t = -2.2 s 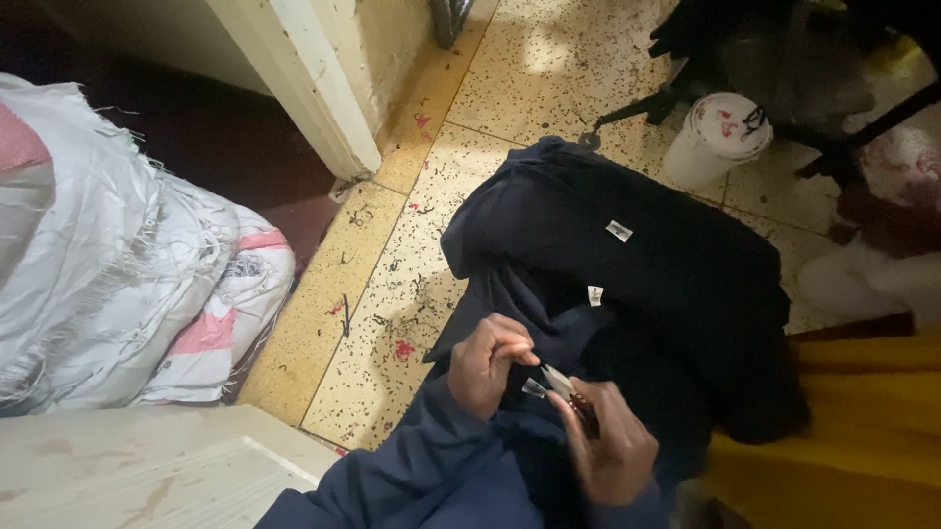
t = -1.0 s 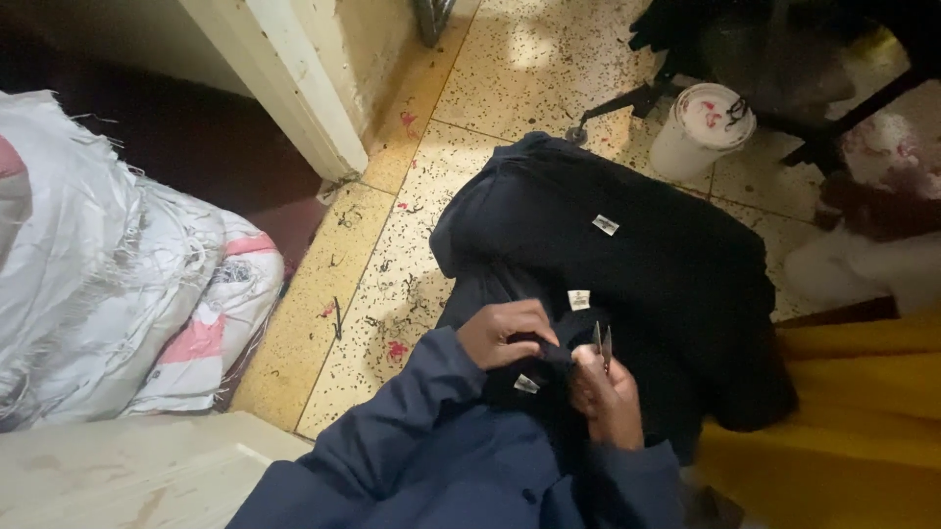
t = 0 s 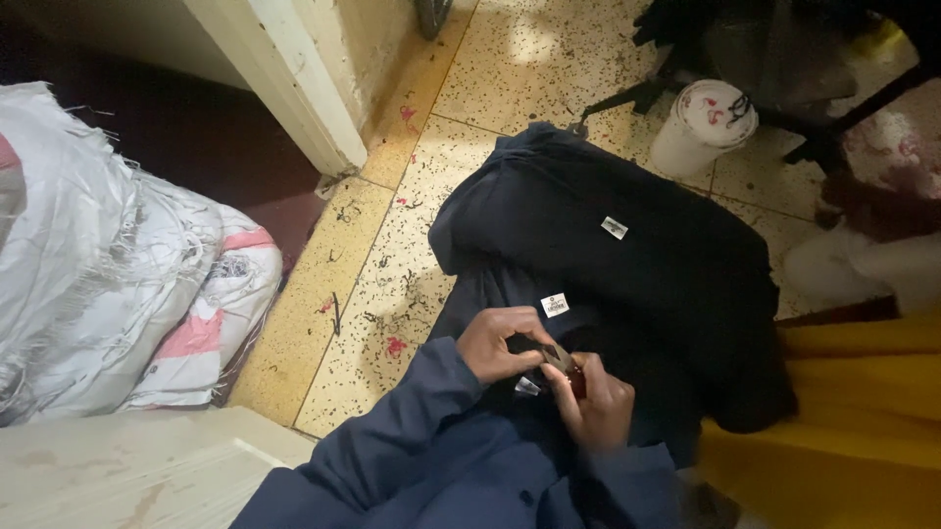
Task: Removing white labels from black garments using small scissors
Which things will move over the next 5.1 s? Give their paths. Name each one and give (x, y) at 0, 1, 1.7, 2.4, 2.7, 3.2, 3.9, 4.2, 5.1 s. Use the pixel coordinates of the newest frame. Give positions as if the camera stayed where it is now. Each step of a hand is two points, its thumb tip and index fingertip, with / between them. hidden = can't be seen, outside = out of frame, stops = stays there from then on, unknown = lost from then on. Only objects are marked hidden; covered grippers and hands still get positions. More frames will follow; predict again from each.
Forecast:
small thread snips: (568, 369) (568, 367) (570, 371) (576, 377) (719, 439) (659, 442) (829, 421) (796, 426) (687, 441)
black T-shirt with white label: (573, 350) (575, 350) (576, 350) (576, 352) (572, 337) (551, 335) (599, 328) (615, 275) (629, 251)
dark navy T-shirt with white label: (507, 388) (507, 388) (507, 388) (507, 388) (507, 388) (507, 388) (507, 388) (507, 388) (660, 396)
left hand: (547, 352)/(553, 348) (555, 361)/(555, 352) (549, 362)/(556, 354) (547, 362)/(557, 353) (463, 283)/(460, 274) (445, 310)/(448, 283) (439, 230)/(452, 225) (475, 146)/(482, 125) (609, 388)/(605, 409)
right hand: (549, 369)/(562, 366) (550, 369)/(558, 369) (557, 371)/(563, 373) (562, 376)/(565, 378) (691, 416)/(694, 412) (648, 446)/(640, 433) (802, 404)/(801, 412) (813, 307)/(817, 309) (657, 433)/(657, 439)

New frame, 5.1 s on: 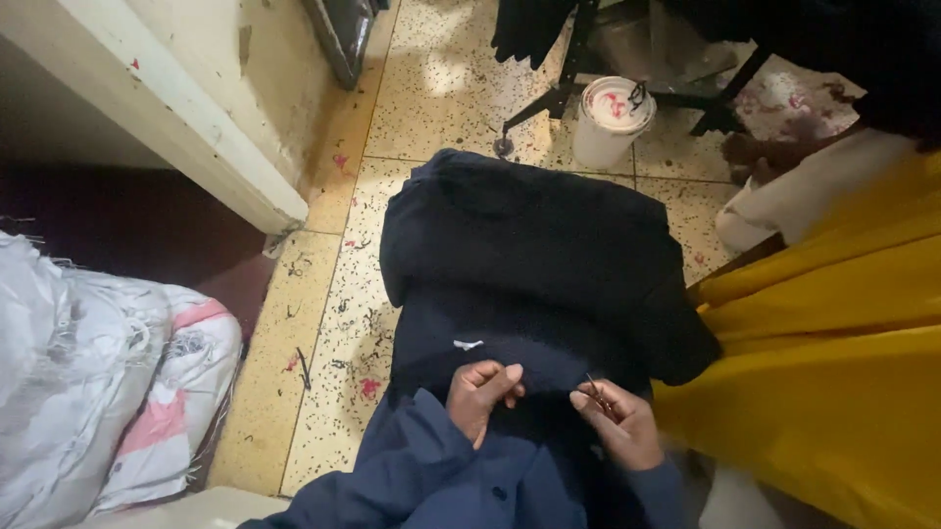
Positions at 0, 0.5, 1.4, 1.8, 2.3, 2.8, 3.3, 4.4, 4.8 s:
small thread snips: (601, 401) (583, 404) (575, 416) (574, 402) (632, 389) (546, 378) (573, 364) (582, 373) (581, 378)
dark navy T-shirt with white label: (522, 357) (528, 358) (524, 357) (517, 355) (518, 353) (496, 346) stops
left hand: (516, 368)/(519, 388) (536, 387)/(527, 383) (528, 378)/(518, 377) (523, 382)/(515, 380) (505, 366)/(524, 355) (485, 351)/(514, 343) (515, 364)/(521, 347) (533, 379)/(549, 357) (542, 382)/(547, 388)
right hand: (574, 401)/(576, 406) (556, 404)/(553, 389) (554, 420)/(565, 414) (566, 402)/(570, 400) (605, 372)/(605, 374) (532, 374)/(528, 363) (552, 371)/(545, 369) (568, 381)/(564, 374) (566, 388)/(560, 373)

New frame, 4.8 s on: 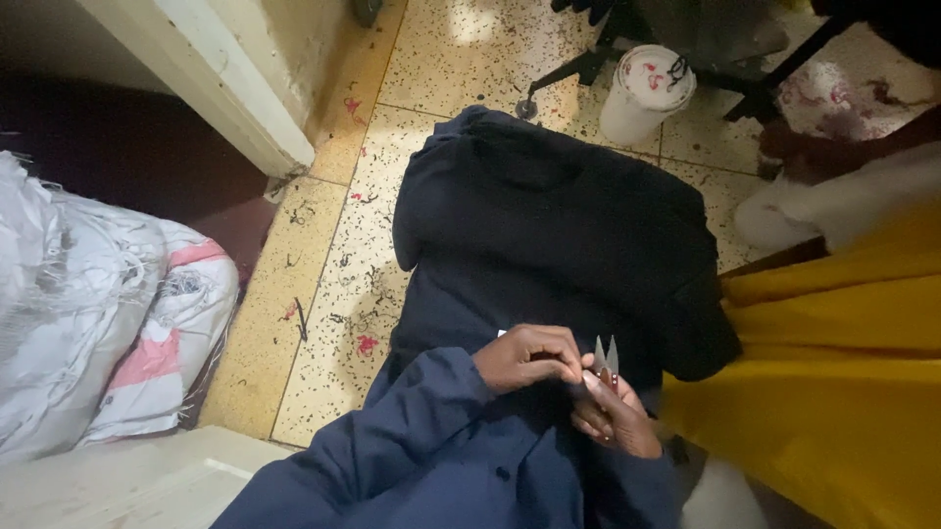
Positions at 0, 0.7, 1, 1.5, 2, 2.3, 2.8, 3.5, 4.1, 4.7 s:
small thread snips: (607, 370) (593, 408) (588, 406) (650, 375) (605, 363) (593, 353) (577, 405) (593, 262) (492, 370) (494, 375)
dark navy T-shirt with white label: (537, 335) (544, 348) (542, 346) (542, 345) (514, 336) (502, 328) (488, 333) (486, 320) stops
left hand: (575, 375)/(579, 381) (566, 352)/(570, 360) (567, 355)/(568, 362) (563, 348)/(563, 356) (469, 303)/(465, 325) (477, 348)/(446, 339) (435, 303)/(436, 279) (461, 297)/(466, 303) (432, 278)/(430, 305) (460, 292)/(467, 311)
right hand: (591, 379)/(584, 362) (573, 412)/(577, 406) (575, 405)/(575, 403) (620, 364)/(609, 367) (574, 354)/(578, 355) (564, 343)/(562, 345) (542, 389)/(541, 397) (573, 257)/(583, 261) (497, 369)/(484, 359) (500, 377)/(486, 361)

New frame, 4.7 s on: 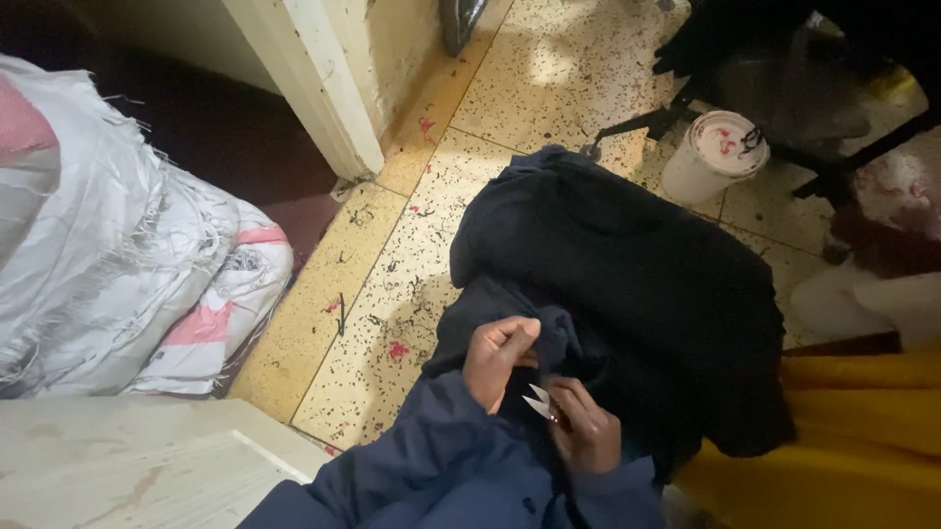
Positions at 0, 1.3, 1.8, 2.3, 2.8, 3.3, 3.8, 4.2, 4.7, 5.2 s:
small thread snips: (548, 408) (584, 382) (584, 378) (569, 380) (588, 388) (564, 389) (557, 382) (583, 380) (560, 386) (541, 361)
dark navy T-shirt with white label: (550, 356) (537, 357) (539, 357) (534, 357) (534, 359) (533, 358) (532, 358) (532, 358) (531, 356) (524, 353)
left hand: (535, 322)/(539, 342) (521, 316)/(528, 341) (539, 353)/(543, 335) (531, 353)/(542, 339) (527, 349)/(537, 347) (512, 327)/(518, 337) (512, 327)/(518, 337) (509, 326)/(515, 334) (525, 351)/(531, 347) (526, 362)/(529, 349)
right hand: (553, 412)/(543, 394) (568, 385)/(582, 369) (563, 384)/(586, 364) (555, 393)/(566, 368) (566, 393)/(583, 369) (545, 401)/(560, 373) (541, 397)/(552, 364) (566, 385)/(578, 366) (543, 374)/(545, 368) (516, 361)/(514, 354)

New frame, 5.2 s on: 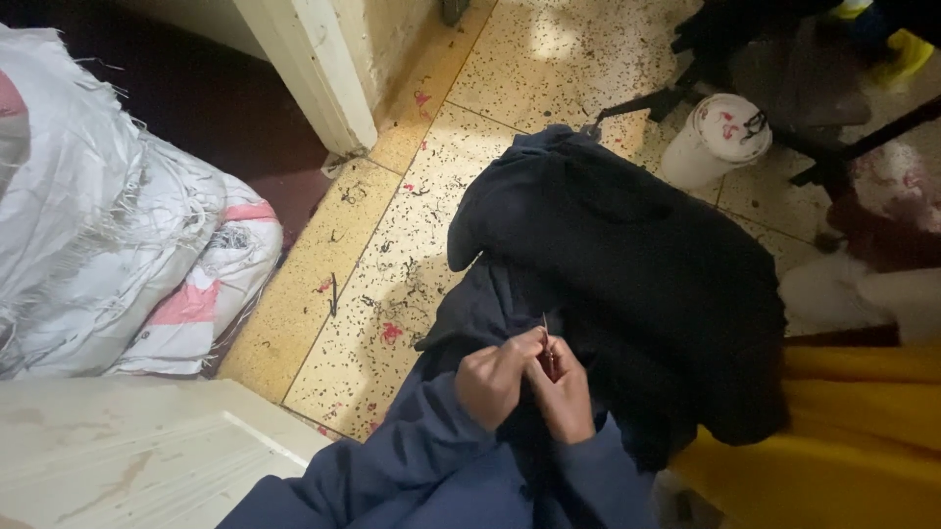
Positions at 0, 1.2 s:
small thread snips: (548, 353) (601, 363)
dark navy T-shirt with white label: (532, 345) (555, 355)
right hand: (523, 353)/(520, 345) (572, 354)/(576, 363)

